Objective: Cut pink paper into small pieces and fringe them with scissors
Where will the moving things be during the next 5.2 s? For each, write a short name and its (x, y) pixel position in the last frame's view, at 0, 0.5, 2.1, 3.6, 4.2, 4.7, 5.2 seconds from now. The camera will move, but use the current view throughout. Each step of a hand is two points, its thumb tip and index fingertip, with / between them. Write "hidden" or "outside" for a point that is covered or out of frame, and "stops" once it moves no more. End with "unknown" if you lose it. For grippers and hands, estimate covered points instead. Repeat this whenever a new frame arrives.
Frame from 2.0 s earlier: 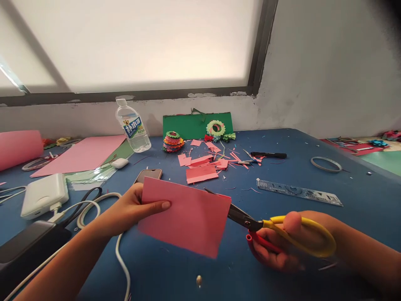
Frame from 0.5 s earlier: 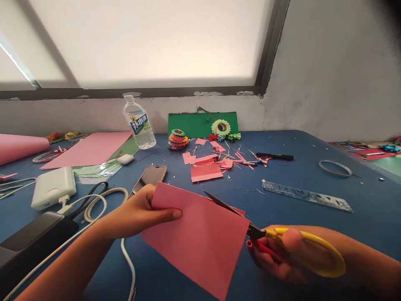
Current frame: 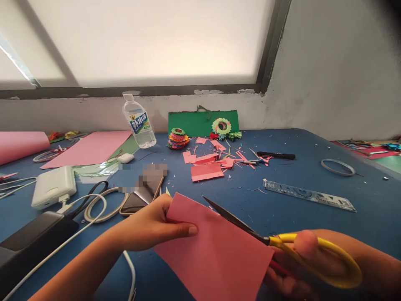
red and yellow scissors: (276, 243) (274, 246) (280, 240) (271, 255) (278, 209) (268, 174) (267, 169)
pink paper rectangle: (214, 251) (219, 250) (214, 236) (229, 253) (235, 243) (211, 221) (211, 215)
left hand: (195, 231)/(204, 226) (194, 228)/(198, 227) (204, 212)/(209, 223) (216, 225)/(222, 240) (215, 217)/(221, 231) (205, 199)/(203, 188) (204, 194)/(201, 187)
right hand: (307, 228)/(292, 289) (275, 245)/(274, 276) (316, 232)/(288, 286) (268, 270)/(249, 291) (309, 209)/(276, 235) (270, 180)/(271, 176) (268, 180)/(269, 171)

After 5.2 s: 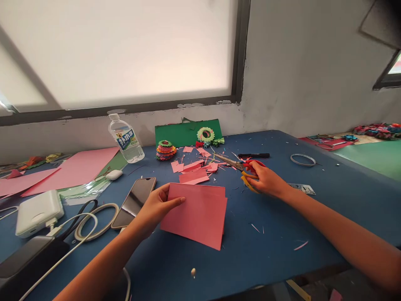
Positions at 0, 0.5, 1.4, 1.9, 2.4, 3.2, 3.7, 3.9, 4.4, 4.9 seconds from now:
red and yellow scissors: (243, 169) (245, 174) (246, 180) (245, 180) (243, 183) (241, 185) (240, 186) (239, 186) (237, 188) (236, 190)
pink paper rectangle: (195, 214) (189, 207) (188, 208) (188, 209) (189, 210) (190, 212) (192, 216) (192, 216) (196, 220) (200, 222)
left hand: (187, 197)/(186, 191) (183, 192)/(180, 192) (175, 194)/(177, 191) (174, 192)/(174, 192) (177, 195)/(177, 193) (180, 195)/(177, 199) (182, 198)/(179, 204) (183, 198)/(180, 203) (186, 200)/(183, 204) (189, 203)/(187, 207)
right hand: (244, 178)/(245, 170) (242, 180)/(250, 175) (241, 188)/(252, 176) (242, 186)/(252, 177) (240, 190)/(248, 175) (239, 192)/(247, 178) (237, 192)/(246, 182) (237, 191)/(246, 181) (237, 193)/(245, 184) (235, 195)/(245, 186)

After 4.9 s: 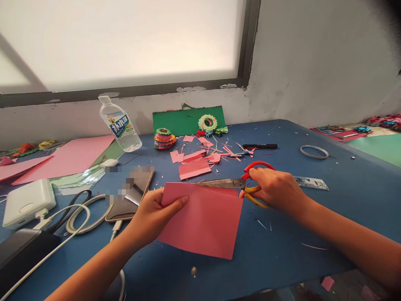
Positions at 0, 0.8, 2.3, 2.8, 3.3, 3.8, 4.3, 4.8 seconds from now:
red and yellow scissors: (241, 183) (239, 186) (241, 182) (238, 183) (242, 185) (238, 183) (227, 179) (234, 178)
pink paper rectangle: (202, 219) (205, 221) (205, 207) (202, 210) (209, 213) (206, 205) (203, 205) (202, 206)
left hand: (189, 198)/(187, 201) (193, 200)/(193, 202) (188, 194)/(195, 190) (192, 198)/(198, 197) (195, 197)/(199, 198) (191, 193)/(194, 195) (191, 190)/(193, 185) (189, 196)/(192, 200)
right hand: (241, 189)/(252, 179) (239, 191)/(249, 180) (242, 188)/(253, 175) (238, 190)/(247, 174) (242, 195)/(248, 176) (240, 194)/(253, 180) (227, 186)/(238, 173) (233, 185)/(242, 172)

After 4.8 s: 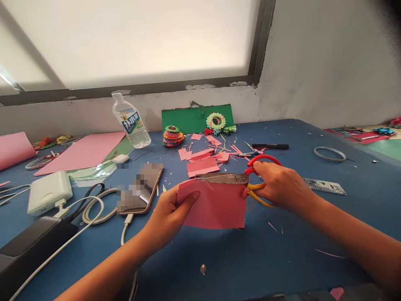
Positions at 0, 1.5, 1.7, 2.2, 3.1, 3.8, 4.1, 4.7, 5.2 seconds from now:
red and yellow scissors: (244, 178) (243, 183) (241, 184) (240, 186) (239, 190) (247, 176) (253, 166) (266, 157) (287, 145)
pink paper rectangle: (212, 205) (214, 211) (215, 212) (216, 213) (220, 219) (213, 207) (214, 206) (210, 205) (209, 192)
pink paper rectangle: hidden hidden hidden hidden hidden hidden (216, 205) (225, 183) (246, 160)
left hand: (200, 194)/(203, 198) (203, 199)/(205, 205) (205, 201)/(207, 208) (206, 203)/(212, 207) (206, 203)/(218, 196) (201, 191)/(205, 187) (198, 188)/(199, 189) (192, 180)/(201, 185) (189, 182)/(192, 187)
right hand: (244, 185)/(253, 172) (247, 182)/(253, 177) (242, 188)/(251, 177) (242, 187)/(251, 179) (238, 195)/(248, 184) (239, 186)/(255, 185) (248, 170)/(251, 180) (247, 167)/(257, 167) (271, 144)/(277, 150)

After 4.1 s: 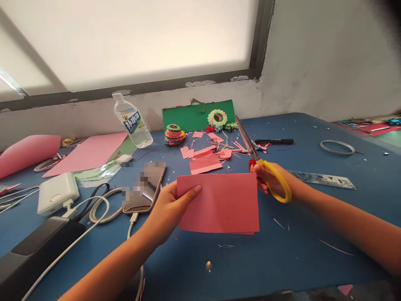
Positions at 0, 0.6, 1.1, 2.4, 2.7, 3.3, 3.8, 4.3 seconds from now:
red and yellow scissors: (257, 162) (270, 152) (292, 140) (261, 158) stops
pink paper rectangle: (218, 204) (214, 203) (212, 190) (193, 184) (190, 182) (188, 184) stops
pink paper rectangle: (219, 202) (228, 180) (250, 156) (248, 166) stops
left hand: (201, 186)/(202, 187) (195, 178)/(204, 183) (192, 180)/(194, 186) (159, 169)/(165, 163) (152, 170)/(160, 165) (147, 170)/(155, 166) stops
right hand: (251, 166)/(255, 177) (251, 163)/(261, 163) (275, 139)/(282, 146) (256, 166)/(272, 159) stops

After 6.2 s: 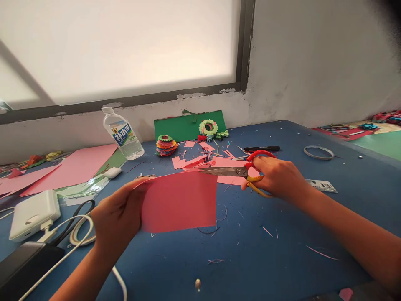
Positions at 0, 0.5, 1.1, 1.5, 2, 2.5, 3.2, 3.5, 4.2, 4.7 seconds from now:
red and yellow scissors: (245, 171) (248, 169) (242, 178) (242, 177) (239, 182) (232, 191) (232, 195) (233, 196) (234, 198) (238, 180)
pink paper rectangle: (179, 201) (183, 204) (185, 207) (191, 211) (199, 214) (211, 222) (213, 229) (213, 230) (213, 232) (214, 224)
left hand: (141, 187)/(152, 181) (145, 186)/(156, 181) (150, 189)/(159, 186) (158, 189)/(165, 186) (172, 194)/(177, 201) (183, 201)/(193, 199) (187, 208)/(200, 204) (187, 209)/(200, 209) (187, 208)/(199, 205) (188, 202)/(197, 203)
right hand: (242, 179)/(253, 168) (241, 180)/(255, 168) (238, 189)/(249, 176) (237, 188)/(251, 175) (235, 193)/(246, 179) (228, 198)/(240, 180) (229, 197)/(237, 185) (229, 203)/(238, 186) (230, 201)/(239, 190) (232, 188)/(246, 188)

